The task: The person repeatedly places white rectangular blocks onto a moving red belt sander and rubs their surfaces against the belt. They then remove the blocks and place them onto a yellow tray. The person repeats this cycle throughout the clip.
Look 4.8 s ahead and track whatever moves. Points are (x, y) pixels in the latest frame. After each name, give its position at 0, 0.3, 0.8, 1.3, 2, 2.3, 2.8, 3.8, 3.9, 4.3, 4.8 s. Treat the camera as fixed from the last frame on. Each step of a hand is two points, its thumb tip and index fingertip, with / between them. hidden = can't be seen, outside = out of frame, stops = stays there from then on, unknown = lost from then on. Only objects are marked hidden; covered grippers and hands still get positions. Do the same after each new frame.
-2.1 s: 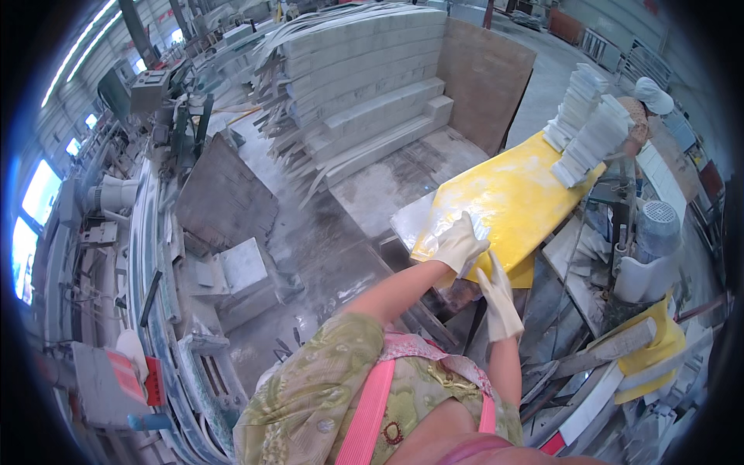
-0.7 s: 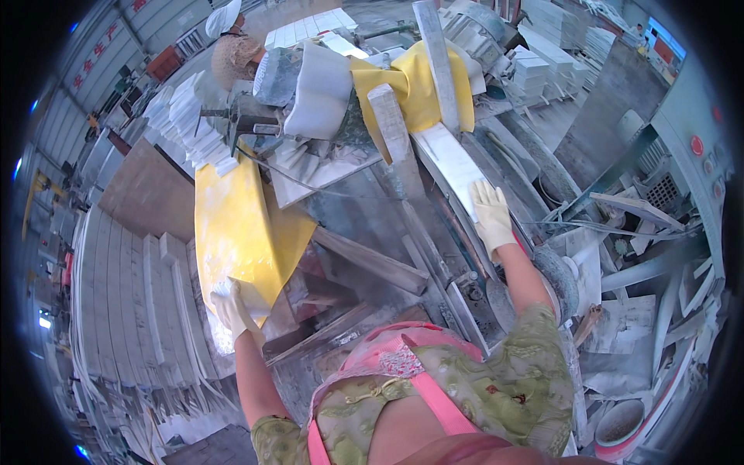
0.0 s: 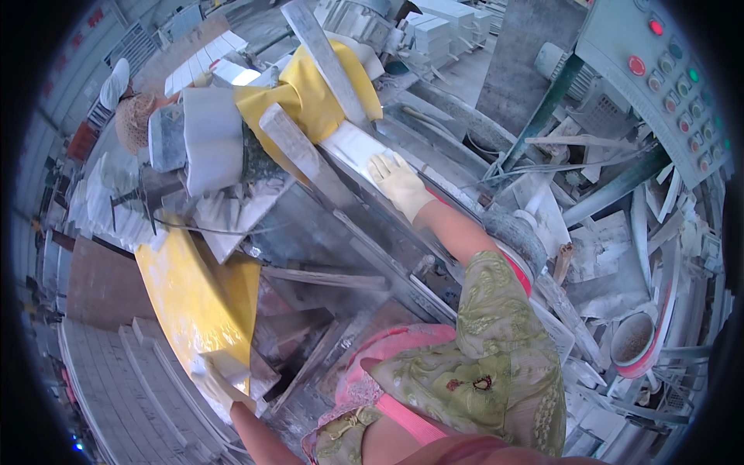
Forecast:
stack of white marble tiles: (219, 371) (217, 370) (214, 368) (215, 360) (216, 359) (219, 361) (219, 366) (217, 356) stops
white marble tile: (387, 171) (379, 166) (272, 244) (228, 348) hidden hidden hidden hidden hidden hidden hidden
white marble tile: hidden hidden (366, 152) (366, 152) (366, 152) (366, 152) (377, 157) (415, 188) (417, 189) (420, 190) (425, 194)
left hand: (205, 356)/(195, 365) (206, 360)/(194, 370) (229, 352)/(199, 344) (232, 357)/(202, 357) (217, 349)/(193, 371) (217, 353)/(194, 373) (218, 361)/(194, 379) (215, 349)/(192, 368) (216, 348)/(193, 367) unknown
right hand: (386, 181)/(370, 162) (379, 177)/(363, 159) (263, 232)/(269, 237) (216, 353)/(213, 340) (249, 332)/(237, 316) (322, 163)/(329, 151) (337, 160)/(342, 136) (382, 188)/(378, 165) (384, 191)/(380, 167) (387, 193)/(387, 168) (389, 196)/(391, 168)

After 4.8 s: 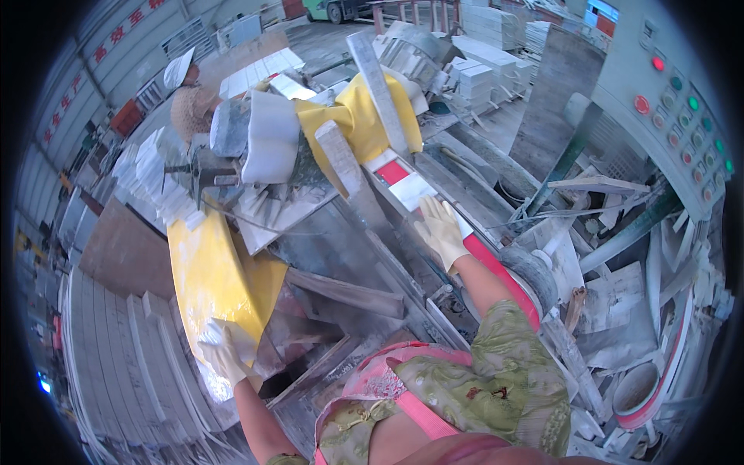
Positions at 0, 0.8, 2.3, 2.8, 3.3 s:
white marble tile: (450, 226) (454, 229) (464, 237) (467, 241) (470, 244)
left hand: (226, 328)/(196, 342) (223, 327)/(195, 341) (221, 327)/(195, 341) (221, 324)/(197, 333) (213, 327)/(205, 328)
right hand: (418, 223)/(423, 198) (422, 228)/(428, 203) (431, 237)/(436, 213) (432, 240)/(439, 216) (433, 243)/(439, 219)

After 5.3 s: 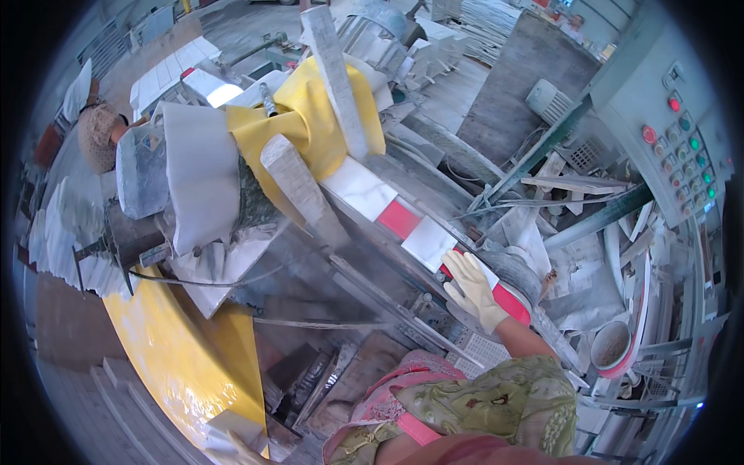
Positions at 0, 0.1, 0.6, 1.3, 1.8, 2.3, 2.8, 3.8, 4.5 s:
white marble tile: (475, 276) (478, 277) (481, 279) (483, 283) (487, 283) (481, 290) (475, 273) (444, 252) (263, 352)
white marble tile: (429, 243) (429, 243) (429, 243) (429, 243) (429, 243) (429, 243) (429, 243) (456, 278) (274, 386)
right hand: (447, 285)/(447, 258) (447, 285)/(447, 258) (450, 286)/(450, 260) (453, 289)/(454, 263) (456, 291)/(458, 265) (490, 317)/(480, 284) (473, 293)/(474, 266) (444, 269)/(433, 251) (261, 365)/(263, 359)

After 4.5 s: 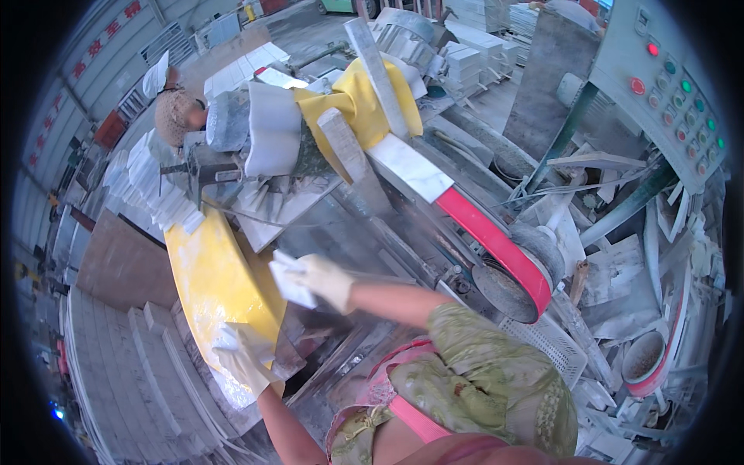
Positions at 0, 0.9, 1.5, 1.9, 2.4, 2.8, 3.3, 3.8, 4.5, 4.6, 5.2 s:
stack of white marble tiles: (239, 342) (244, 341) (249, 340) (243, 351) (245, 349) (244, 351) (246, 350) (242, 369) (187, 315) (179, 292) (188, 227)
white marble tile: (293, 270) (251, 320) (253, 328) hidden hidden hidden hidden hidden hidden hidden hidden
white marble tile: (292, 287) (260, 324) (255, 332) hidden hidden hidden hidden hidden hidden hidden hidden
left hand: (238, 330)/(211, 348) (247, 334)/(223, 343) (234, 342)/(228, 345) (222, 340)/(227, 348) (236, 341)/(207, 353) (230, 338)/(222, 357) (239, 337)/(229, 345) (227, 373)/(228, 363) (168, 317)/(177, 310) (161, 293)/(170, 288) (171, 232)/(176, 229)
right hand: (288, 277)/(292, 279) (260, 345)/(263, 328) (274, 350)/(257, 321) (266, 355)/(255, 331) (275, 356)/(259, 328) (277, 358)/(258, 332) (275, 358)/(259, 339) (258, 358)/(249, 348) (234, 313)/(225, 294) (239, 315)/(227, 295) (239, 322)/(232, 302)

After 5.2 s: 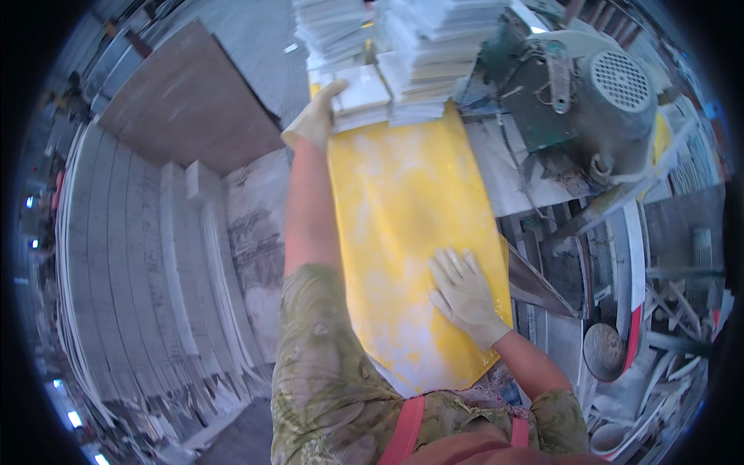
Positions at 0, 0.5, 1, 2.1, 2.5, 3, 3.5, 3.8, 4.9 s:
stack of white marble tiles: (358, 98) (326, 104) (351, 108) stops
left hand: (336, 91)/(337, 89) (313, 92)/(309, 112) (320, 173)/(325, 165) (433, 250)/(404, 237) (431, 249)/(404, 237) (432, 248)/(406, 236) (432, 248)/(404, 235) (427, 244)/(398, 233) (462, 242)/(435, 231)
right hand: (436, 294)/(436, 263) (418, 290)/(419, 258) (417, 284)/(419, 256) (611, 292)/(631, 278) (612, 292)/(631, 280) (614, 292)/(628, 281) (615, 296)/(629, 284) (617, 298)/(631, 287) (626, 274)/(636, 264)

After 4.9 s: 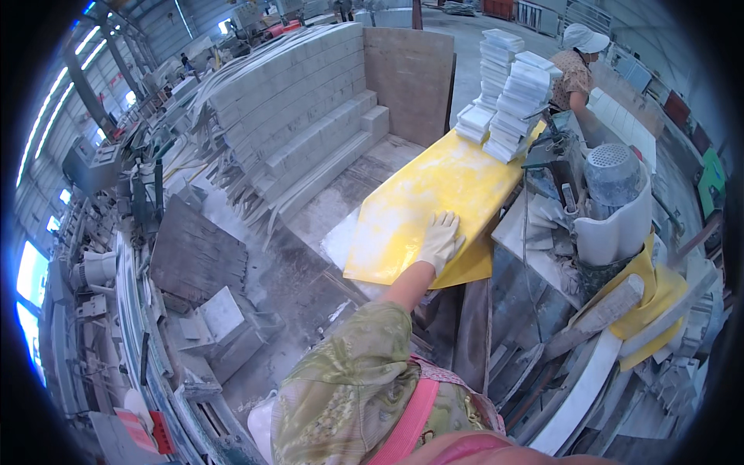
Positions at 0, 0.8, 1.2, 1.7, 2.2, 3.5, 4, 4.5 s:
white marble tile: hidden outside outside outside outside (541, 448) (460, 255) (390, 235)
left hand: (463, 237)/(455, 216) (448, 219)/(441, 200) (449, 219)/(442, 200) (450, 221)/(442, 201) (448, 221)/(442, 202) (450, 221)/(444, 204) (423, 231)/(419, 224) (401, 226)/(399, 221)
right hand: (551, 426)/(569, 426) (512, 451)/(532, 458) (512, 452)/(532, 459) (508, 454)/(528, 461) outside (528, 447)/(546, 450) (447, 255)/(447, 252) (419, 290)/(432, 265)

